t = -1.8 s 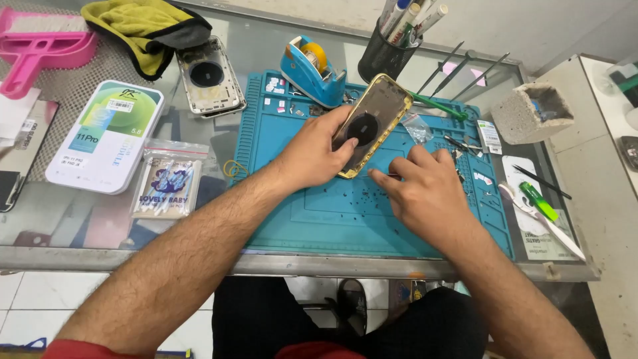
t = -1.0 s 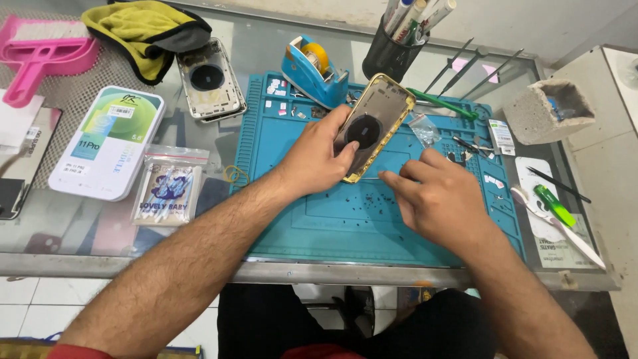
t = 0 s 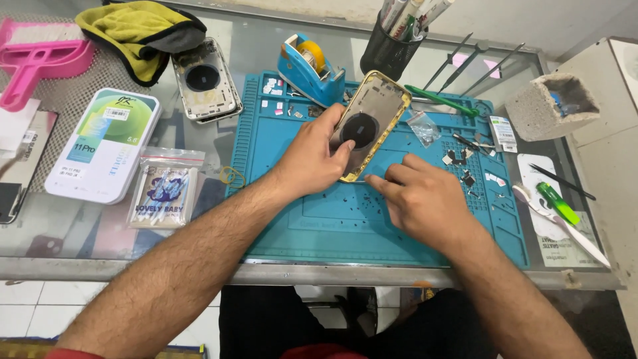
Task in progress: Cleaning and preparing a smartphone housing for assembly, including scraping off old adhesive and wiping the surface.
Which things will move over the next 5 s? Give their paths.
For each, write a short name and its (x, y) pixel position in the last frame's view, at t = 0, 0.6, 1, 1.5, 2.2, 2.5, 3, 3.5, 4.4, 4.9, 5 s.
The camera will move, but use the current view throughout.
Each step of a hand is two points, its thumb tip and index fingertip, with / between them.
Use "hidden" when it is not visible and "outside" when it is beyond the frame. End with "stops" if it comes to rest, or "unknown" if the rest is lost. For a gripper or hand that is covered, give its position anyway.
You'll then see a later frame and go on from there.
gold smartphone housing: (368, 127) (369, 127) (367, 126) (366, 126) (365, 127) (365, 125) (358, 125) (365, 127) (358, 119) stops
thin metal scraping tool: (361, 182) (366, 181) (365, 181) (362, 182) (361, 182) (361, 181) (372, 177) (356, 192) (382, 203) (381, 192) (382, 198)
left hand: (350, 142)/(355, 127) (352, 142)/(359, 125) (349, 142)/(354, 127) (352, 141)/(354, 127) (350, 140)/(354, 126) (350, 141)/(353, 125) (352, 138)/(352, 122) (358, 140)/(361, 122) (352, 135)/(357, 101) stops
right hand: (387, 184)/(370, 181) (391, 181)/(376, 180) (393, 182)/(374, 181) (391, 182)/(372, 182) (387, 185)/(370, 185) (385, 184)/(368, 183) (383, 181)/(376, 174) (376, 186)/(361, 179) (379, 207)/(376, 204) (387, 194)/(373, 187) (383, 203)/(373, 195)

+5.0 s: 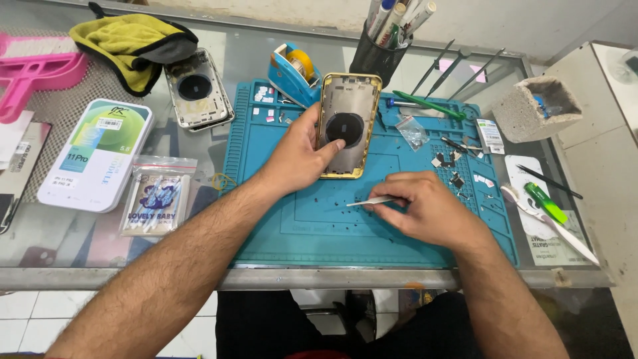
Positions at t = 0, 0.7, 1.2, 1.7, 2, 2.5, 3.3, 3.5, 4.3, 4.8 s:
thin metal scraping tool: (372, 201) (376, 174) (368, 178) (364, 177) (360, 179) (363, 178) (365, 179) (364, 179) (358, 179) (354, 180)
right hand: (374, 206)/(364, 198) (381, 180)/(374, 170) (388, 180)/(378, 180) (389, 181)/(371, 181) (386, 183)/(367, 181) (388, 181)/(371, 180) (390, 179)/(371, 180) (391, 181)/(371, 180) (383, 182)/(365, 182) (379, 182)/(361, 181)

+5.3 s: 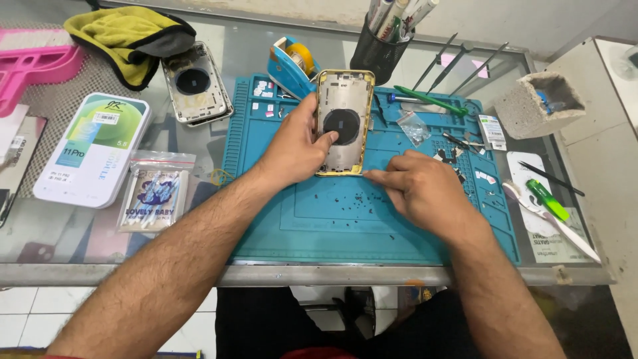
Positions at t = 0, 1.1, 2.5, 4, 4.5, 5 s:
thin metal scraping tool: (360, 176) (358, 176) (352, 176) (365, 197) (371, 186) (371, 176)
right hand: (385, 178)/(366, 178) (383, 176)/(365, 178) (367, 177)/(356, 172) (358, 198)/(354, 193) (372, 189)/(365, 184) (377, 179)/(371, 174)

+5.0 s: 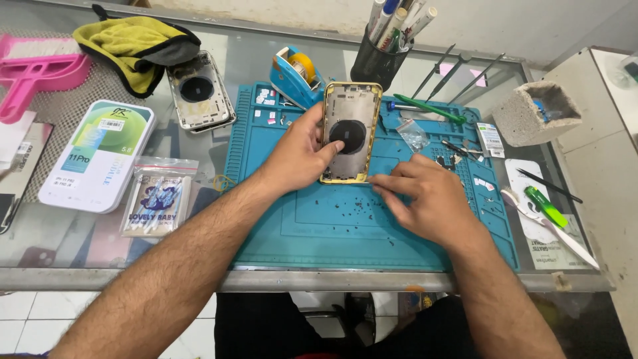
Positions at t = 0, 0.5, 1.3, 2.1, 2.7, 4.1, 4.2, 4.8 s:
thin metal scraping tool: (371, 183) (366, 184) (366, 185) (364, 185) (364, 183) (356, 185) (360, 185) (362, 184)

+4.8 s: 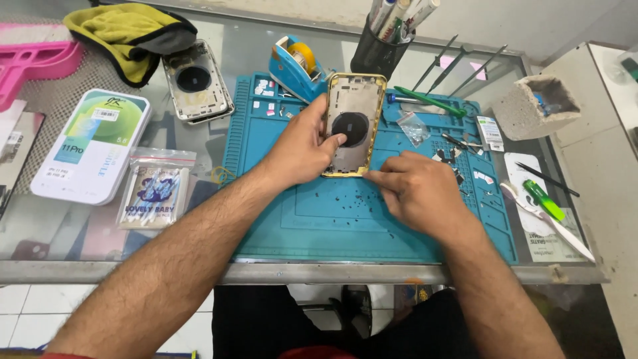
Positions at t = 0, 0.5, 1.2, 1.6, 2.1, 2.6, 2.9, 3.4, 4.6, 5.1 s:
thin metal scraping tool: (362, 177) (354, 178) (356, 178) (368, 174) (359, 178) (354, 177) (351, 178) (354, 177) (348, 177) (339, 178)
right hand: (382, 178)/(369, 179) (374, 180)/(359, 179) (376, 181)/(362, 179) (373, 175)/(365, 171) (374, 182)/(364, 178) (375, 181)/(362, 181) (372, 180)/(358, 182) (377, 179)/(362, 180) (370, 180)/(356, 181) (360, 183)/(346, 184)

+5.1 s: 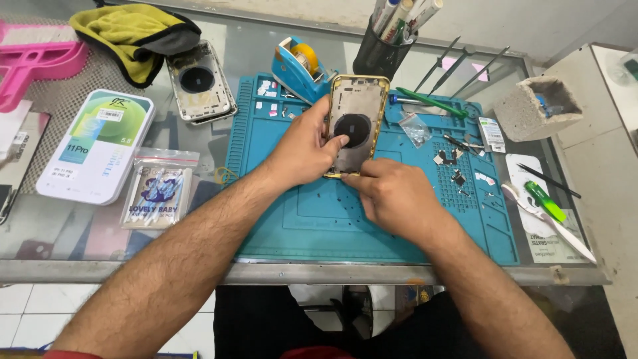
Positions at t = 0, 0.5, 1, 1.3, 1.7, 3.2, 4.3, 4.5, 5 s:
thin metal scraping tool: (341, 177) (344, 177) (340, 177) (336, 177) (344, 177) (358, 177) (356, 178) (364, 177) (374, 175)
right hand: (362, 183)/(349, 184) (366, 183)/(352, 184) (363, 182)/(349, 183) (358, 182)/(344, 183) (365, 182)/(352, 183) (379, 182)/(365, 180) (378, 180)/(361, 180) (386, 179)/(371, 179) (375, 180)/(366, 168)

